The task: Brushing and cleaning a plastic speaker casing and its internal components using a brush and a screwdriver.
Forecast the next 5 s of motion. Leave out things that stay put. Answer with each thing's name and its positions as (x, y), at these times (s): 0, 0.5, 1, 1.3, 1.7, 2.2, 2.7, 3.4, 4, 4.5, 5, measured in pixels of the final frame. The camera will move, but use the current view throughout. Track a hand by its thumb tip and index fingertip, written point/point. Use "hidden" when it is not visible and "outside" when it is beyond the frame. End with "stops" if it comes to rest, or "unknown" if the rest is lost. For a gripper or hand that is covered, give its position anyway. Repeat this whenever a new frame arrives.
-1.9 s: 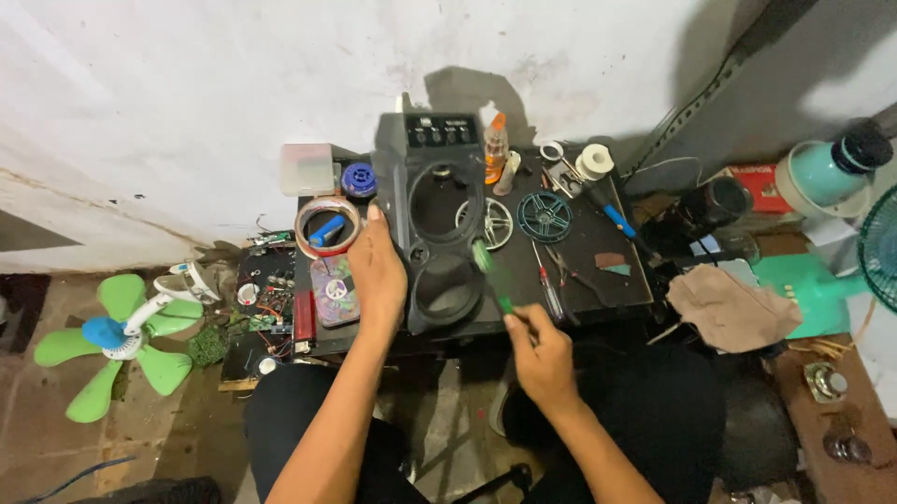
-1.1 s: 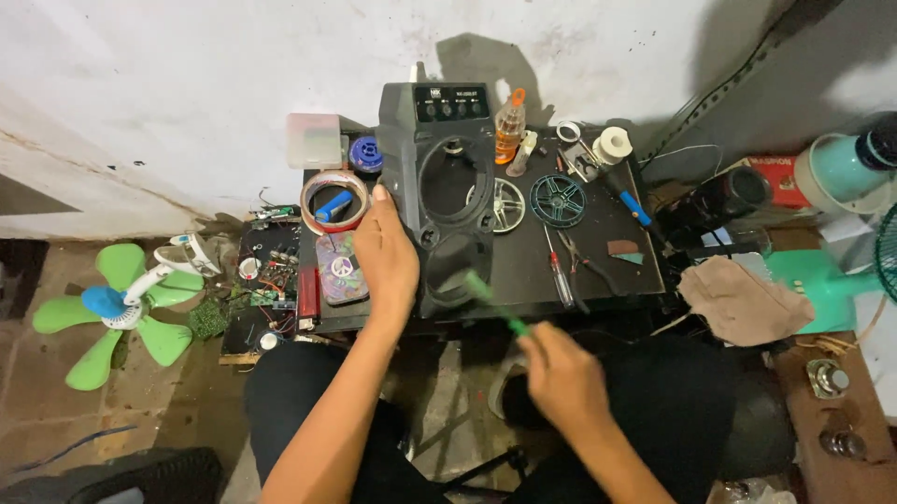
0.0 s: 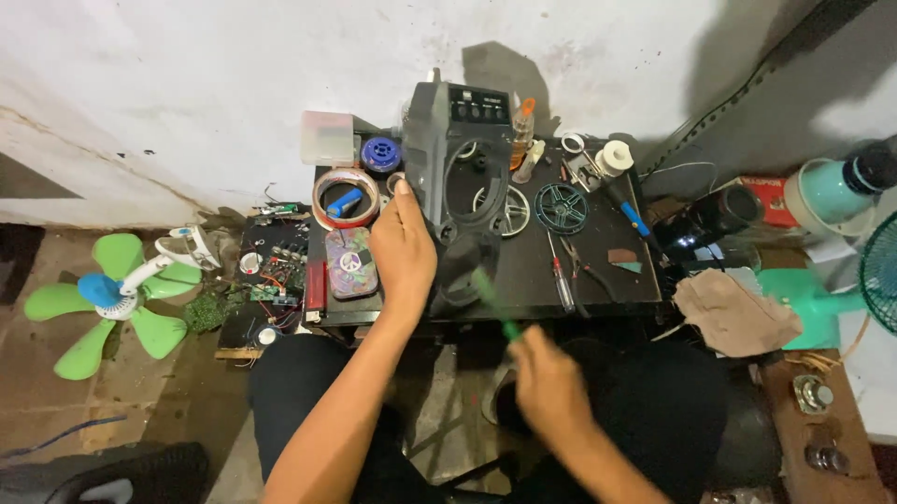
black plastic speaker casing: (460, 196) (463, 195) (461, 191) (481, 193) (491, 198) (483, 191) (481, 190) (485, 192) (495, 196) (484, 195) (487, 192)
green toothbrush: (502, 314) (472, 335) (451, 318) (525, 301) (529, 241) (490, 322) (517, 258) (530, 256) (586, 166) (521, 180) (489, 223)
left hand: (402, 189)/(409, 238) (402, 193)/(409, 241) (400, 192)/(411, 239) (415, 192)/(440, 232) (426, 187)/(443, 237) (417, 185)/(439, 234) (414, 188)/(436, 234) (417, 185)/(437, 237) (435, 185)/(429, 236) (423, 189)/(417, 237) (426, 188)/(422, 240)
right hand: (517, 353)/(522, 357) (478, 372)/(483, 388) (452, 354)/(463, 376) (555, 329)/(562, 336) (566, 240)/(564, 236) (508, 351)/(507, 359) (542, 288)/(535, 294) (559, 291)/(551, 297) (620, 151)/(642, 151) (575, 136)/(584, 175) (489, 263)/(502, 252)

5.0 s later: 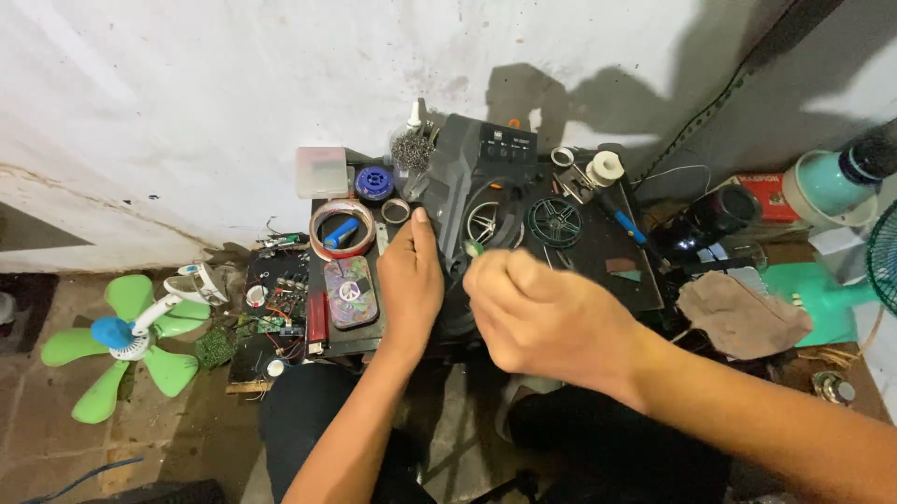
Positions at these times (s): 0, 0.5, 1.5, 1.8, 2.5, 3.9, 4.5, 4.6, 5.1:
black plastic speaker casing: (478, 214) (466, 222) (470, 221) (470, 227) (499, 237) (844, 302) (836, 303) (839, 301) (797, 303)
green toothbrush: (476, 251) (527, 238) (606, 221) (529, 262) (555, 274) (822, 330) (821, 330) (823, 328) (782, 293)
left hand: (419, 215)/(418, 265) (407, 217)/(430, 264) (397, 223)/(426, 255) (396, 220)/(393, 268) (415, 229)/(443, 221) (494, 249)/(496, 227) stops
right hand: (478, 291)/(492, 277) (567, 210)/(585, 211) (621, 272)/(595, 289) (549, 311)/(532, 319) (515, 312)/(531, 283) (796, 328)/(794, 360) (793, 330)/(796, 368) (796, 329)/(794, 370) (798, 330)/(774, 365)

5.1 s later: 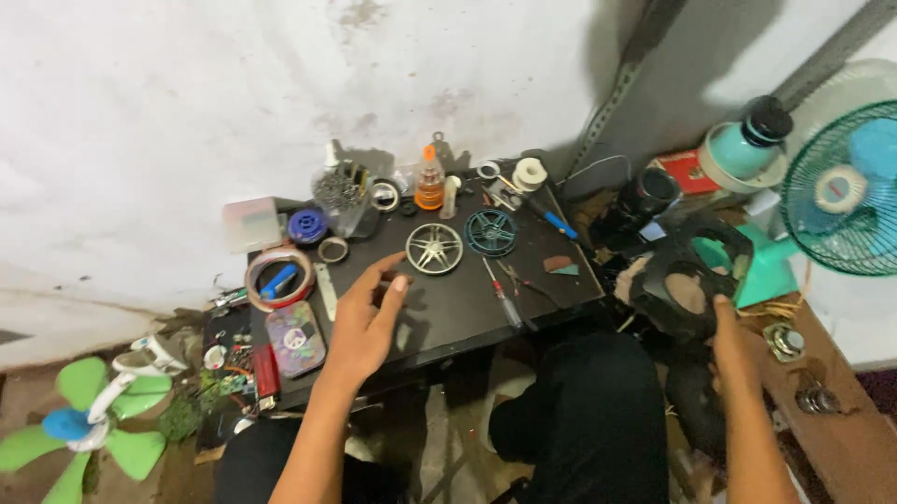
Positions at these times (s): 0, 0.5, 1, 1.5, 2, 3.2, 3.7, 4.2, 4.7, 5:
black plastic speaker casing: (690, 280) (671, 280) stops
green toothbrush: (696, 268) (652, 243) (413, 262) (463, 254) (433, 311) (450, 289) (444, 267) (424, 293) (433, 286) (434, 291)
silver and blue spoked speaker grille: (435, 248) (435, 248) (435, 248) (422, 303) (398, 325) (421, 320) (429, 303) (400, 302) (389, 300) (373, 298)
left hand: (402, 279)/(407, 254) (372, 270)/(381, 251) (339, 263)/(355, 252) (449, 335)/(401, 246) (416, 357)/(393, 270) (429, 355)/(409, 277) (414, 301)/(399, 272) (390, 291)/(377, 280) (378, 286)/(367, 275) (359, 284)/(348, 273)
right hand: (721, 298)/(711, 334) (627, 260)/(641, 262) (440, 278)/(439, 276) (439, 312)/(438, 307) (456, 308)/(458, 335) (450, 325)/(457, 306) (446, 302)/(444, 294) (447, 303)/(444, 305) (466, 296)/(456, 302) (466, 302)/(457, 308)

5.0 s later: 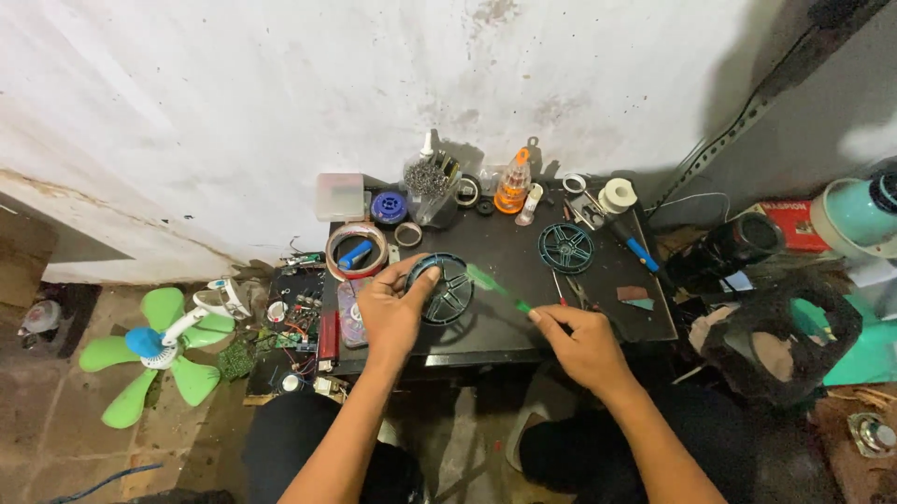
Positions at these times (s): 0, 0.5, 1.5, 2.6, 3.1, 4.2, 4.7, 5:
green toothbrush: (506, 294) (497, 288) (480, 299) (482, 316) (478, 319) (497, 299) (490, 305) (498, 294)
silver and blue spoked speaker grille: (440, 288) (445, 291) (420, 278) (417, 277) (421, 278) (445, 276) (439, 267) (438, 269)
left hand: (437, 272)/(427, 259) (441, 271)/(429, 260) (410, 255)/(402, 255) (397, 255)/(394, 260) (401, 255)/(399, 262) (432, 268)/(425, 263) (416, 263)/(414, 244) (416, 264)/(414, 245)
right hand: (538, 312)/(526, 316) (523, 308)/(515, 306) (503, 327)/(494, 326) (501, 336)/(499, 333) (498, 336)/(498, 335) (518, 315)/(514, 330) (506, 323)/(510, 334) (517, 315)/(523, 325)

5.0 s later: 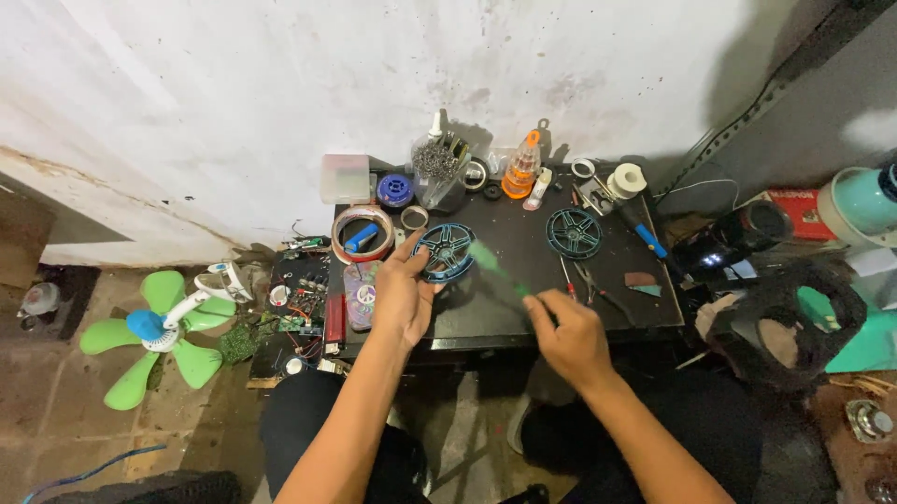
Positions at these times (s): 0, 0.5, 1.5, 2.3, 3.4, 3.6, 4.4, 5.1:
green toothbrush: (507, 279) (482, 301) (515, 277) (532, 263) (473, 310) (486, 295) (475, 304) (476, 291)
silver and blue spoked speaker grille: (446, 253) (442, 251) (453, 252) (501, 289) (420, 262) stops
left hand: (425, 248)/(422, 229) (421, 246)/(414, 231) (437, 242)/(445, 245) (480, 259)/(504, 235) (360, 243)/(410, 227) stops
right hand: (527, 301)/(533, 310) (500, 322)/(508, 334) (535, 300)/(537, 313) (529, 298)/(519, 299) (492, 326)/(501, 345) (505, 316)/(510, 331) (494, 328)/(491, 358) (498, 319)/(500, 349)

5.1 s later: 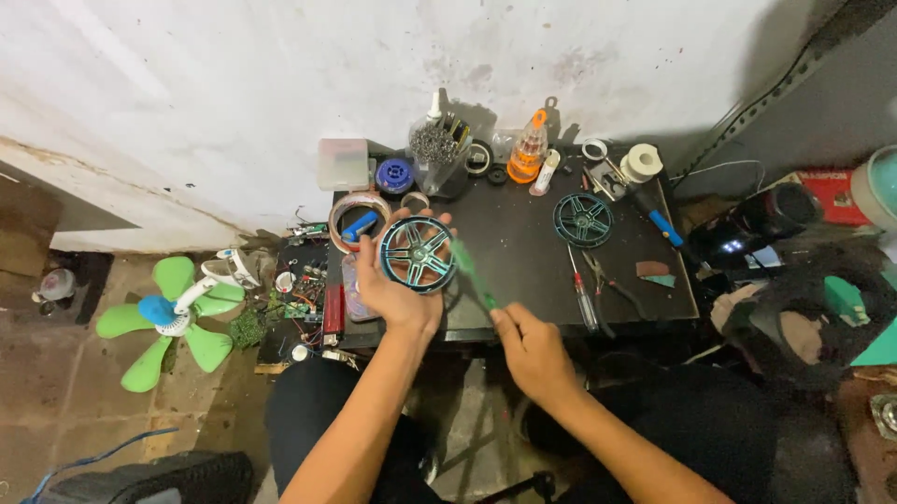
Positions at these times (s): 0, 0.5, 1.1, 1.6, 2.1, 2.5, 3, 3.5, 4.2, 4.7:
green toothbrush: (478, 283) (514, 282) (497, 300) (498, 298) (501, 296) (490, 290) (509, 272) (485, 286) (595, 240) (606, 241)
silver and blue spoked speaker grille: (419, 255) (422, 246) (443, 257) (445, 262) (434, 258) (441, 261) (410, 252) (396, 254) (477, 275) (507, 294)
left hand: (361, 238)/(403, 214) (348, 228)/(414, 196) (399, 226)/(440, 211) (387, 224)/(453, 213) (377, 228)/(444, 208) (379, 230)/(448, 213) (339, 231)/(404, 202) (326, 243)/(384, 207) (513, 290)/(509, 251) (533, 310)/(536, 283)
right hand: (501, 312)/(503, 343) (537, 306)/(531, 333) (530, 305)/(532, 311) (529, 305)/(531, 315) (531, 308)/(529, 324) (519, 309)/(515, 326) (535, 297)/(530, 320) (508, 306)/(521, 328) (585, 266)/(572, 266) (596, 266)/(578, 265)

